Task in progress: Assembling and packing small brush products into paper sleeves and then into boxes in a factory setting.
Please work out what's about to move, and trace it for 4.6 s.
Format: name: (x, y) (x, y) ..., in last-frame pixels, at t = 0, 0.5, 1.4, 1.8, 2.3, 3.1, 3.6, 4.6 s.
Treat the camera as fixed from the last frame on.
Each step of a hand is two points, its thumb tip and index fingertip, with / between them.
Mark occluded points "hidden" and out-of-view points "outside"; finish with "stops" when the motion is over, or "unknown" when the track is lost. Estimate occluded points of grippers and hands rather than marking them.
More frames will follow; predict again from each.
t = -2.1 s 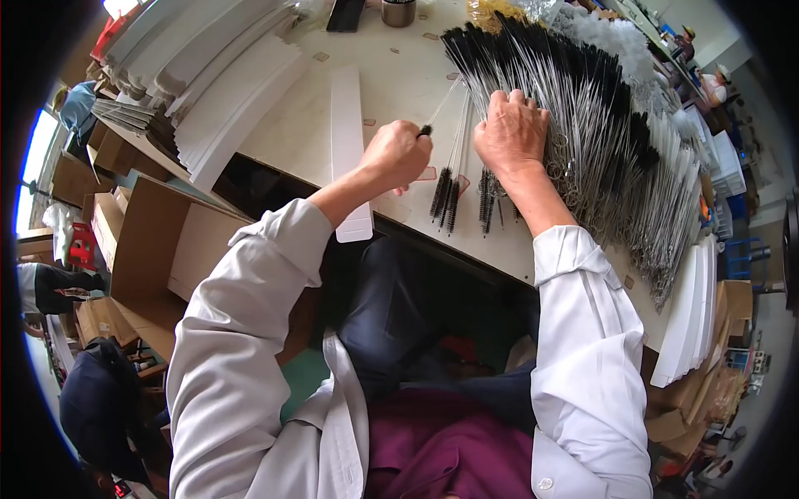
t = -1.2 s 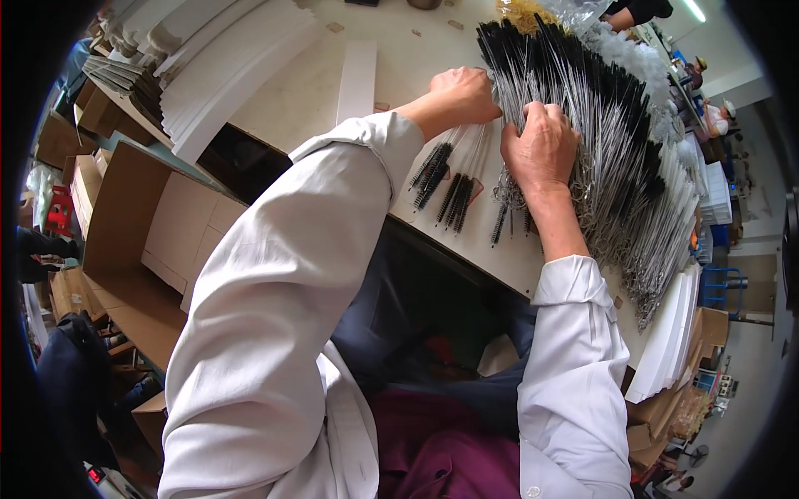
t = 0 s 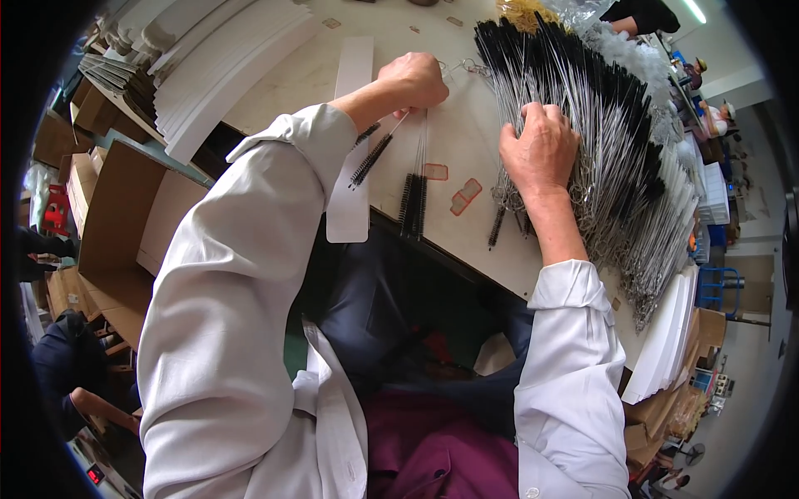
bunch of black wire brushes: (388, 135) (408, 125) (409, 159) (406, 143) (407, 139) (400, 91) stops
left hand: (434, 88)/(416, 100) (472, 88)/(471, 79) (478, 72)/(478, 76) (462, 69)/(460, 66) (451, 64)/(453, 58) (461, 58)/(478, 46) (490, 81)/(482, 71) (477, 71)/(483, 73)

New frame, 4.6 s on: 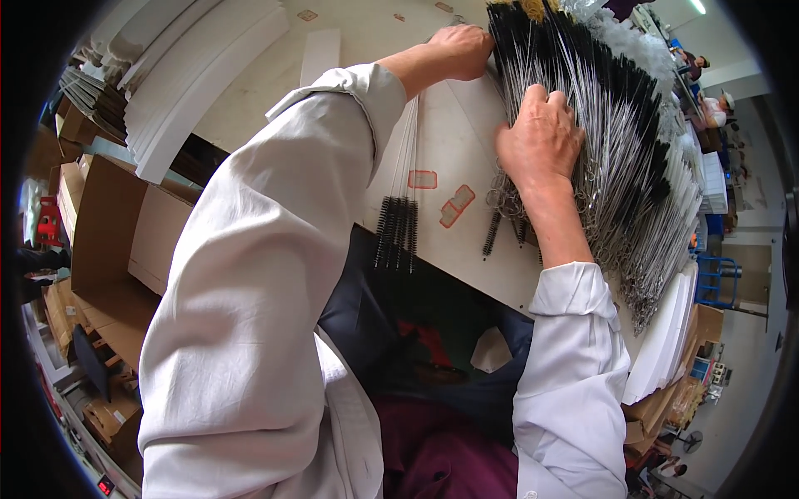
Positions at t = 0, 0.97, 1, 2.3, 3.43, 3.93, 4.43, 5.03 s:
bunch of black wire brushes: hidden hidden hidden (470, 43) (403, 0) hidden hidden (630, 216)
left hand: (469, 59)/(475, 62) (472, 59)/(469, 51) (476, 65)/(471, 56) (459, 37)/(454, 35) unknown
right hand: (526, 119)/(537, 101) (520, 123)/(534, 107) (518, 122)/(532, 106) (522, 120)/(534, 109) (504, 122)/(525, 110) (533, 100)/(558, 89) (710, 117)/(675, 74) (629, 236)/(597, 222)

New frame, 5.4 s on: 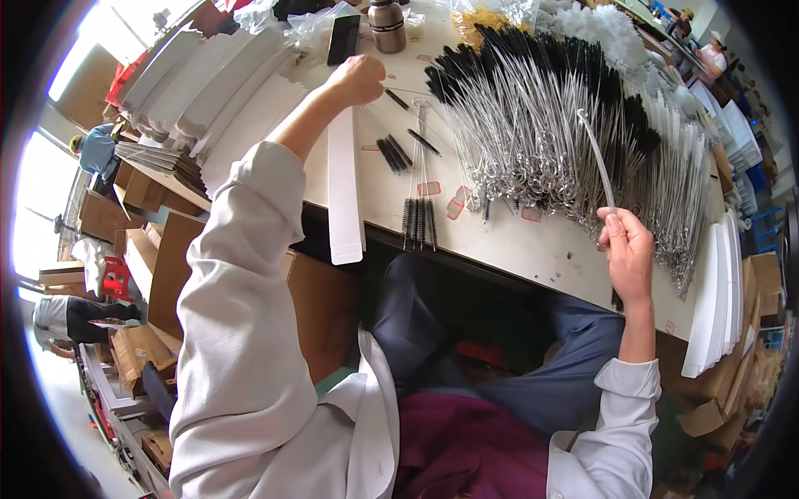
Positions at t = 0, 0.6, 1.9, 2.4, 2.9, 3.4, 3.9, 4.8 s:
bunch of black wire brushes: (378, 130) (375, 123) hidden hidden (562, 86) (587, 104) (571, 136) (571, 136)
bunch of black wire brushes: (419, 177) (419, 177) (419, 177) (419, 177) (419, 177) (419, 177) (433, 168) (404, 166)
bunch of black wire brushes: (609, 202) (615, 219) (609, 237) (606, 243) (604, 249) (601, 249) (615, 250) (612, 253)
left hand: (375, 83)/(380, 75) (359, 100)/(371, 90) outside outside (525, 106)/(510, 114) (566, 148)/(538, 140) (431, 100)/(416, 112) (429, 99)/(428, 110)
right hand: (610, 214)/(598, 214) (613, 232)/(602, 231) (607, 249)/(593, 249) unknown

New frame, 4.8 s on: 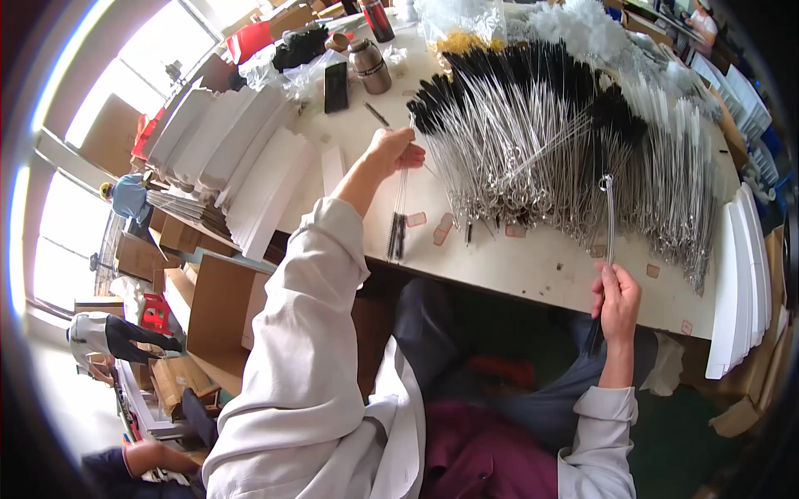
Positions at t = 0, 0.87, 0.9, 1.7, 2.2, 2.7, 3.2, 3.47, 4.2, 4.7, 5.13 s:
bunch of black wire brushes: (401, 200) (383, 182) (380, 181) (400, 117) hidden hidden hidden hidden hidden hidden hidden
bunch of black wire brushes: (611, 256) (613, 260) (613, 260) (611, 260) (609, 258) (606, 257) (599, 262) (578, 277) (611, 242) (637, 310) (674, 296)
left hand: (414, 134)/(416, 144) (392, 89)/(394, 100) (389, 86)/(391, 96) outside outside (549, 176)/(544, 172) (560, 222)/(578, 203) (554, 249)/(579, 235) (548, 236)/(546, 236) (600, 313)/(595, 317) (630, 259)/(621, 263)
right hand: (608, 265)/(594, 268) (608, 265)/(595, 269) (608, 266)/(594, 269) (607, 265)/(593, 266) (606, 263)/(593, 264) (601, 266)/(590, 270) (597, 273)/(584, 276) (581, 290)/(571, 295) (668, 283)/(690, 270) (668, 306)/(646, 284) (675, 286)/(653, 280)

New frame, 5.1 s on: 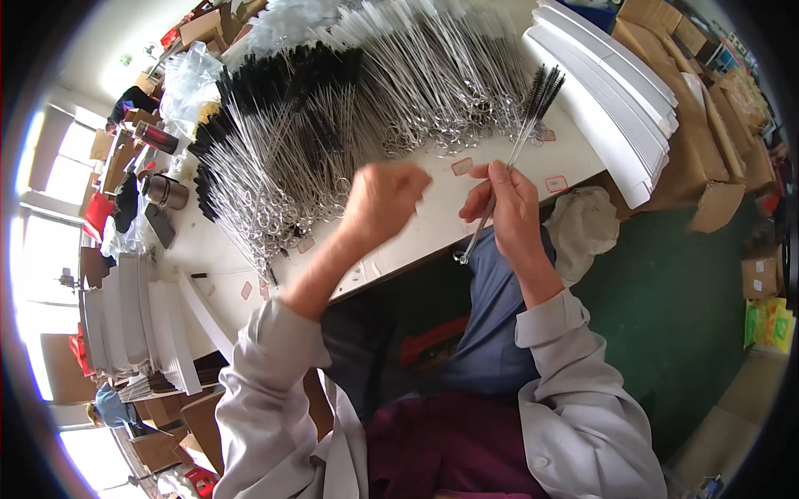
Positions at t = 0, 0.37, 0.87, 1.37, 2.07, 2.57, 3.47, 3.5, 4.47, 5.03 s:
long white paper sleeve: (205, 317) (205, 317) (205, 317) (205, 317) (205, 317) (205, 317) (205, 317) (205, 317) (207, 322) (222, 297)
bunch of black wire brushes: (509, 168) (514, 159) (521, 164) (531, 166) (524, 160) (518, 154) (337, 281) (338, 283) (345, 312) (338, 313)
bunch of white wire brushes: hidden hidden (471, 74) (475, 85) (456, 114) (403, 201) (324, 321) (326, 320) (353, 317) (347, 318)
left hand: (422, 179)/(422, 187) (444, 102)/(441, 100) (493, 113)/(484, 111) (499, 137)/(495, 139) (432, 160)/(430, 162) (279, 243)/(288, 256) (227, 261)/(230, 269) (231, 262)/(232, 271) (235, 321)/(215, 331) (238, 314)/(229, 308)
right hand: (500, 160)/(472, 172) (497, 155)/(472, 170) (508, 160)/(481, 172) (518, 165)/(487, 177) (510, 160)/(482, 171) (509, 153)/(480, 167) (347, 298)/(343, 320) (348, 300)/(343, 321) (359, 324)/(364, 325) (356, 325)/(360, 328)

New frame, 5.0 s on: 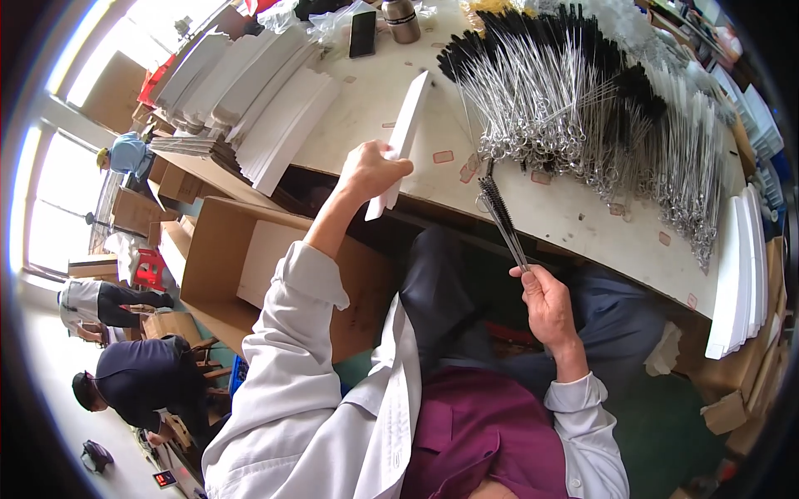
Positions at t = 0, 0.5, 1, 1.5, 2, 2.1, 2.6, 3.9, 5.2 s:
long white paper sleeve: (402, 140) (406, 129) (393, 134) (382, 148) (389, 171) (367, 173) (414, 187) (499, 294) (512, 306)
bunch of black wire brushes: (514, 249) (530, 252) (486, 285) (485, 264) (495, 264) (488, 264) hidden hidden hidden
bunch of white wire brushes: (518, 259) (531, 263) (495, 294) (501, 284) (499, 271) (501, 278) hidden hidden hidden
left hand: (406, 167)/(388, 154) (403, 145)/(419, 144) (417, 158)/(428, 144) (423, 167)/(436, 163) (431, 189)/(447, 196) (410, 184)/(428, 190) (484, 226)/(509, 233) (485, 322)/(483, 285) (502, 325)/(514, 286)
right hand: (525, 272)/(515, 276) (537, 275)/(525, 280) (506, 303)/(495, 319) (511, 293)/(509, 302) (502, 282)/(507, 270) (514, 291)/(520, 280) (522, 237)/(512, 232) (502, 302)/(509, 280) (526, 298)/(516, 302)

